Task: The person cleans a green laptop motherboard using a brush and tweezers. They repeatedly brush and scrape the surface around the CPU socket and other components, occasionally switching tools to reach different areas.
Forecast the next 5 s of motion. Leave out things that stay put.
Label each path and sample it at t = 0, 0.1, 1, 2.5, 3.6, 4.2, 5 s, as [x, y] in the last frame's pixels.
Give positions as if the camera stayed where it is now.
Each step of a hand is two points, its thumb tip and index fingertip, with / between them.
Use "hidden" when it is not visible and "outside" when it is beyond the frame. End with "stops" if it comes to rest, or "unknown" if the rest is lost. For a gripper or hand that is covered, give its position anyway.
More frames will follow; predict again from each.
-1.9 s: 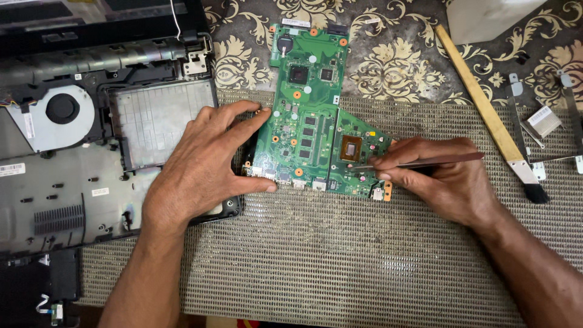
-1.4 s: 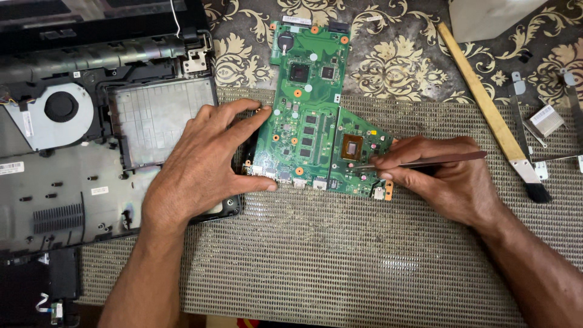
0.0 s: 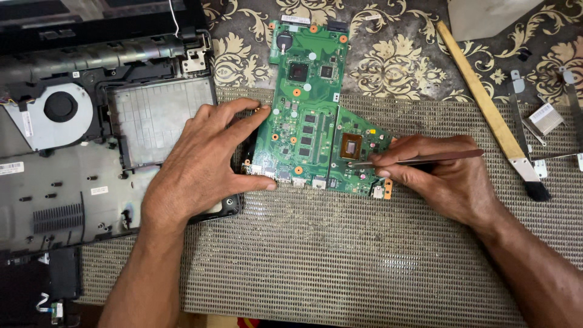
metal tweezers: [417, 160] [418, 159] [418, 160] [429, 157] [420, 160] [516, 131] [460, 145]
long wooden-handled brush: [492, 113] [492, 113] [492, 113] [492, 113] [492, 113] [492, 113] [508, 119]
right hand: [385, 174]/[378, 159] [385, 176]/[379, 160] [385, 175]/[378, 159] [390, 176]/[387, 160] [386, 178]/[381, 165] [493, 168]/[477, 104] [503, 149]/[506, 116]

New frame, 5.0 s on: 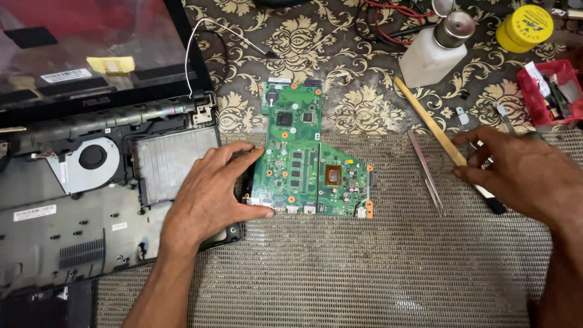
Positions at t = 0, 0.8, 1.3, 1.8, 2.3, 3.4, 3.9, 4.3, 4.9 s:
long wooden-handled brush: [449, 147] outside outside outside outside [417, 173] [399, 230] [376, 260] [418, 203]
right hand: [458, 171]/[457, 145] [579, 5]/outside outside outside outside/[511, 1] [349, 202]/[341, 197] [345, 207]/[344, 206] [350, 204]/[335, 206] [359, 193]/[360, 186]

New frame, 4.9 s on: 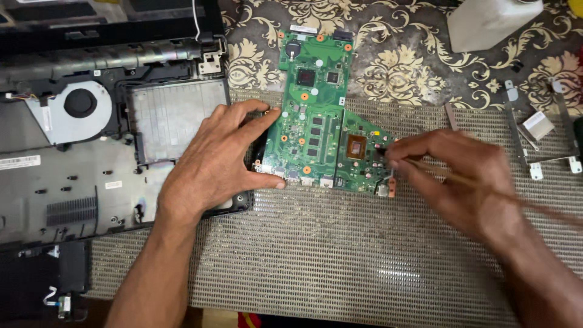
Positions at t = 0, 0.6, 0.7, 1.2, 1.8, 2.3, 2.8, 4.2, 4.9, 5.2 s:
long wooden-handled brush: [487, 190] [475, 207] [468, 228] [499, 145] [484, 220] [488, 209] [494, 174] [491, 100] [489, 192] [487, 236]
right hand: [389, 169]/[392, 162] [362, 178]/[359, 178] [355, 181]/[352, 181] [388, 163]/[388, 155] [362, 182]/[357, 180] [378, 184]/[359, 191] [375, 167]/[378, 175] [390, 203]/[385, 198] [374, 166]/[374, 174] [368, 175]/[364, 184]

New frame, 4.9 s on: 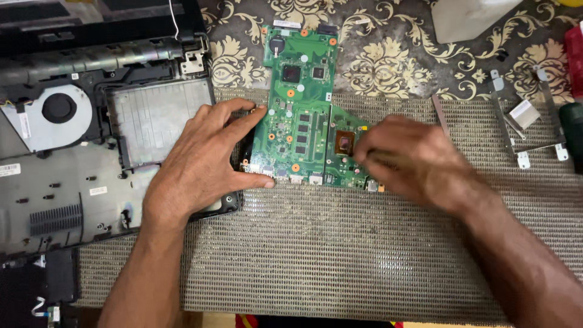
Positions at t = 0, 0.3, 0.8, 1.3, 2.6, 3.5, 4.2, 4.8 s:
long wooden-handled brush: [474, 182] [473, 226] [470, 213] [464, 220] [430, 254] [469, 200] [448, 243] [445, 244]
right hand: [361, 161]/[361, 169] [355, 170]/[352, 179] [347, 177]/[343, 177] [348, 167]/[342, 174] [372, 194]/[352, 178] [403, 175]/[366, 184] [365, 183]/[353, 180] [368, 171]/[354, 173]

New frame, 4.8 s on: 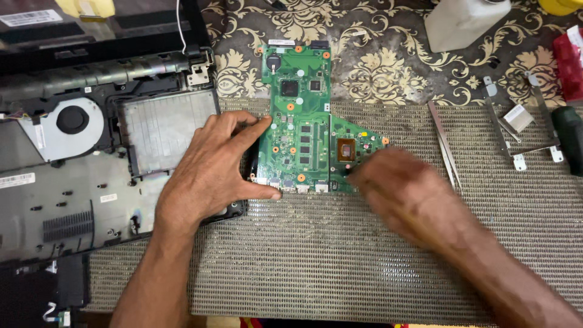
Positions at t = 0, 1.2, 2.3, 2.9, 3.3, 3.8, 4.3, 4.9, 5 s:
long wooden-handled brush: [446, 248] [468, 242] [478, 192] [506, 129] [477, 219] [494, 133] [463, 89] [450, 74] [450, 74]
green laptop motherboard: [312, 134] [314, 132] [311, 119] stops
left hand: [276, 202]/[269, 119] [280, 199]/[265, 119] [280, 189]/[265, 108] stops
right hand: [368, 178]/[356, 179] [361, 185]/[350, 181] [358, 166]/[352, 165] [388, 139]/[384, 132] [359, 166]/[357, 169] [363, 189]/[355, 176] [483, 162]/[470, 121] [444, 166]/[438, 116] [458, 166]/[446, 99]

